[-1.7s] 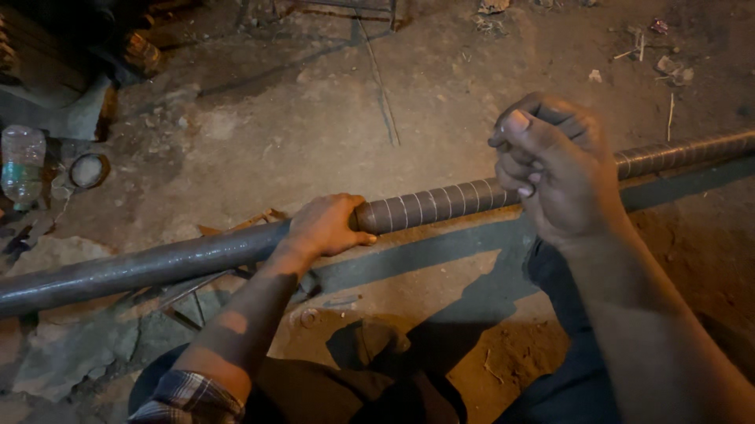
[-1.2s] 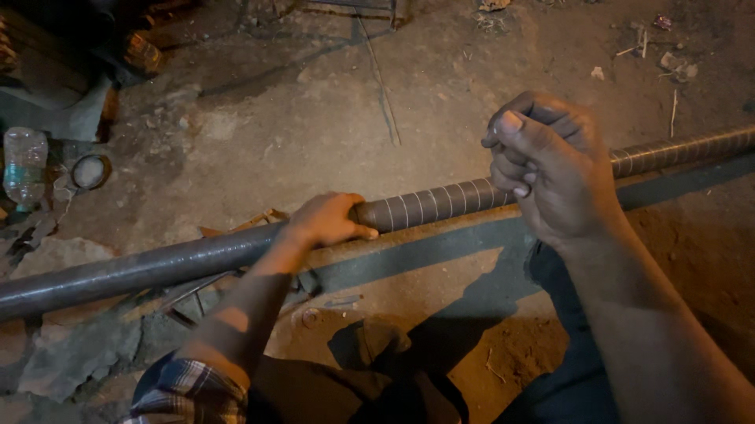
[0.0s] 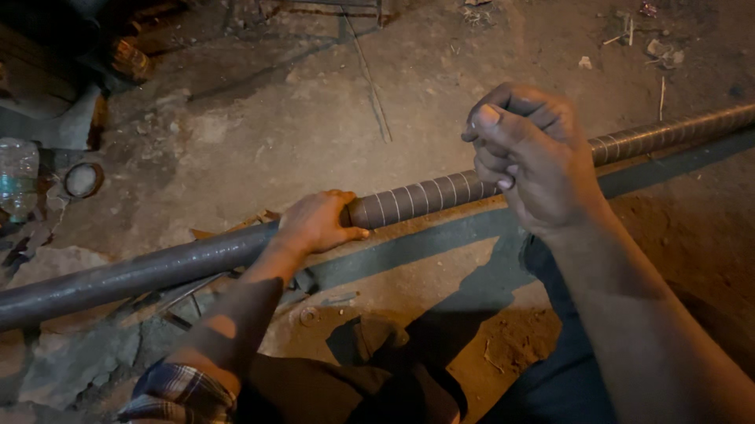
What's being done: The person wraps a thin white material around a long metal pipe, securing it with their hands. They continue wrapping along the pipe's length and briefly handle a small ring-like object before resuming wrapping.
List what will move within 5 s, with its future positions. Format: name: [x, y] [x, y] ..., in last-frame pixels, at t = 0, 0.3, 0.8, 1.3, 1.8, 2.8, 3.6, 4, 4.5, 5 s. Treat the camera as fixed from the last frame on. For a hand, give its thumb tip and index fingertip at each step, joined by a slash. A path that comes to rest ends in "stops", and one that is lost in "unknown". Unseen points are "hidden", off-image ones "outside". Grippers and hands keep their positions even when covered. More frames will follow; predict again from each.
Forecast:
small white chalk piece: [472, 125] [472, 128] [466, 127] [461, 130] [457, 133] [450, 135] stops
right hand: [492, 113]/[479, 137] [494, 114]/[481, 135] [487, 115]/[476, 138] [482, 118]/[472, 139] [477, 119]/[467, 142] [470, 121]/[460, 146] stops

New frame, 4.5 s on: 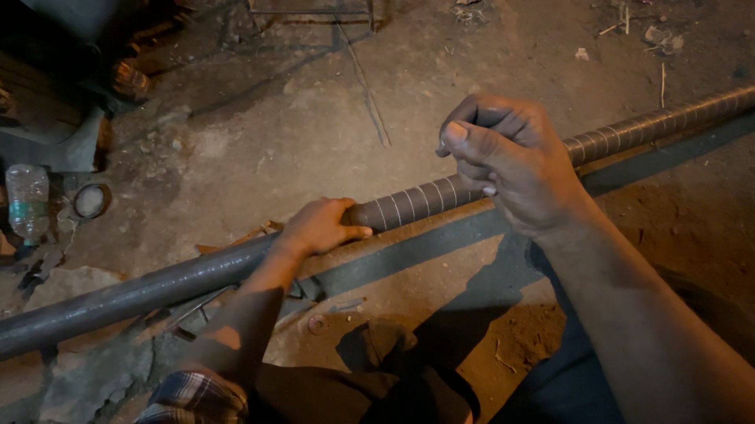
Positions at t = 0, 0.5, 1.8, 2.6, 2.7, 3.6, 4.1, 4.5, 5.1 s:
small white chalk piece: [442, 144] [444, 144] [446, 146] [456, 193] [455, 191] stops
left hand: [372, 237]/[355, 212] [371, 235]/[356, 212] [371, 230]/[356, 213] [354, 254]/[350, 209] [340, 258]/[339, 217] [366, 252]/[356, 201] [370, 247]/[356, 202] stops
right hand: [460, 128]/[454, 153] [462, 129]/[454, 152] [463, 131]/[457, 155] [447, 203]/[448, 203] [449, 198]/[447, 200] [446, 194]/[435, 190] [451, 195]/[437, 190] [455, 196]/[442, 192] [459, 197]/[442, 191]

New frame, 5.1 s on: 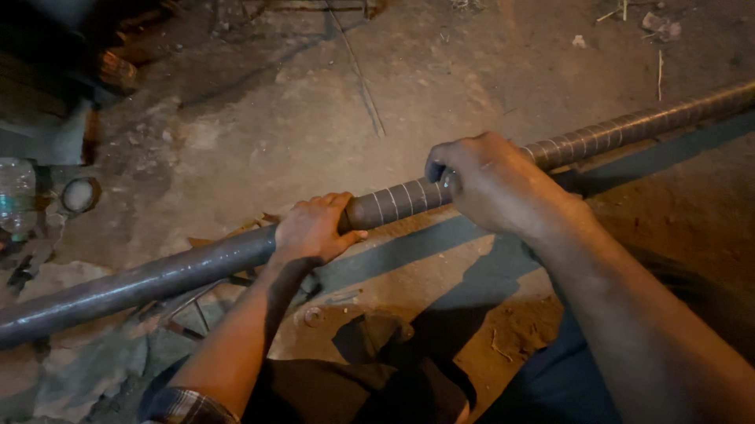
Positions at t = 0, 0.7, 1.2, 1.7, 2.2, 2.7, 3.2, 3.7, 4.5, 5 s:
small white chalk piece: [446, 180] hidden hidden hidden hidden hidden hidden hidden hidden [445, 154]
left hand: [368, 237]/[349, 196] [369, 241]/[352, 195] [378, 246]/[357, 209] [373, 242]/[358, 216] [358, 229]/[355, 214] [362, 242]/[351, 220] [363, 246]/[353, 224] [365, 243]/[356, 220] [332, 245]/[329, 208] [358, 244]/[351, 197]
right hand: [455, 187]/[438, 181] [418, 184]/[415, 191] [404, 225]/[383, 170] [396, 224]/[386, 195] [400, 218]/[389, 194] [401, 217]/[391, 197] [395, 218]/[386, 193] [394, 217]/[385, 192] [412, 180]/[423, 148] [435, 162]/[441, 158]

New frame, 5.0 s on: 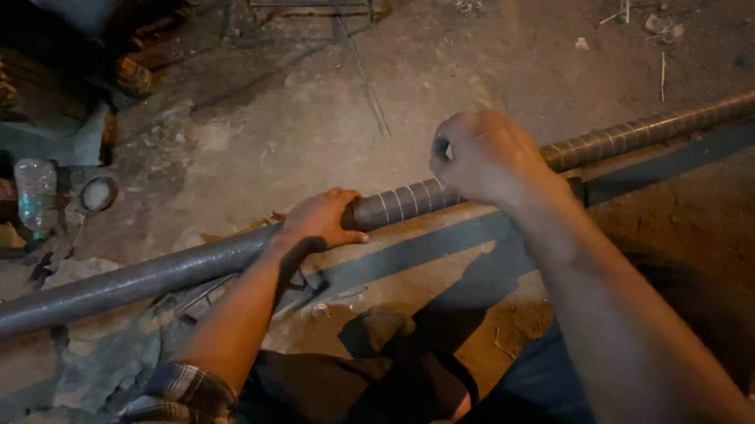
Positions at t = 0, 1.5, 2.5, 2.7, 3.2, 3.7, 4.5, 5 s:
long metal pipe: [375, 211] [375, 213] [377, 216] [377, 216] [379, 215] [389, 200] [391, 190] [384, 198]
small white chalk piece: [448, 153] [454, 162] [452, 153] [450, 152] [447, 155] [482, 159] [460, 276] [402, 197]
left hand: [364, 241]/[357, 196] [365, 240]/[355, 201] [354, 244]/[352, 201] [362, 252]/[355, 206] [369, 243]/[356, 200] [377, 238]/[360, 201] [376, 229]/[367, 192] [379, 235]/[368, 195]
right hand: [439, 161]/[444, 158] [447, 173]/[453, 170] [440, 163]/[438, 158] [440, 160]/[431, 160] [445, 164]/[436, 158] [480, 164]/[477, 141] [457, 283]/[464, 264] [397, 209]/[394, 196]

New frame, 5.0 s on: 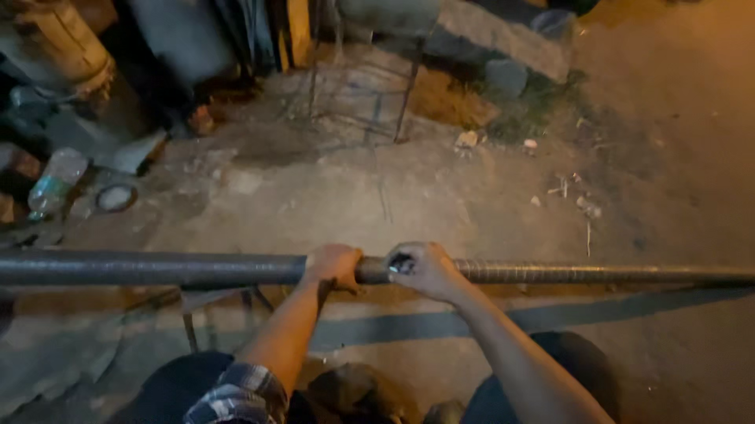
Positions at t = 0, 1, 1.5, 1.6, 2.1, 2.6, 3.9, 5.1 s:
small white chalk piece: [395, 269] [366, 283] [368, 284] [367, 283] [365, 278] [367, 279] [368, 279] [385, 259]
left hand: [362, 300]/[360, 264] [362, 289]/[359, 275] [364, 290]/[359, 283] [365, 289]/[360, 283] [358, 286]/[361, 281] [357, 289]/[360, 277] [360, 288]/[356, 277] [365, 291]/[351, 258]
right hand: [389, 277]/[389, 266] [373, 285]/[366, 279] [371, 286]/[364, 276] [371, 285]/[364, 275] [370, 280]/[368, 272] [373, 279]/[372, 274] [373, 279]/[369, 273] [387, 262]/[386, 256]

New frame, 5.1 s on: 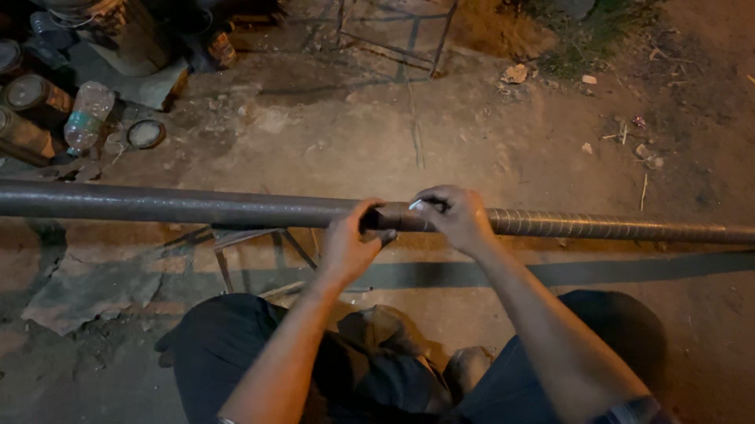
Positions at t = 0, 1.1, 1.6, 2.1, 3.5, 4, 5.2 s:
left hand: [393, 237]/[380, 202] [365, 230]/[364, 214] [363, 242]/[365, 219] [363, 237]/[367, 215] [362, 226]/[365, 211] [372, 236]/[373, 211] [370, 230]/[374, 211]
right hand: [417, 208]/[417, 202] [408, 192]/[406, 184] [417, 208]/[418, 204] [417, 212]/[418, 206] [415, 209]/[414, 204] [413, 207]/[412, 202] [408, 207]/[408, 204]

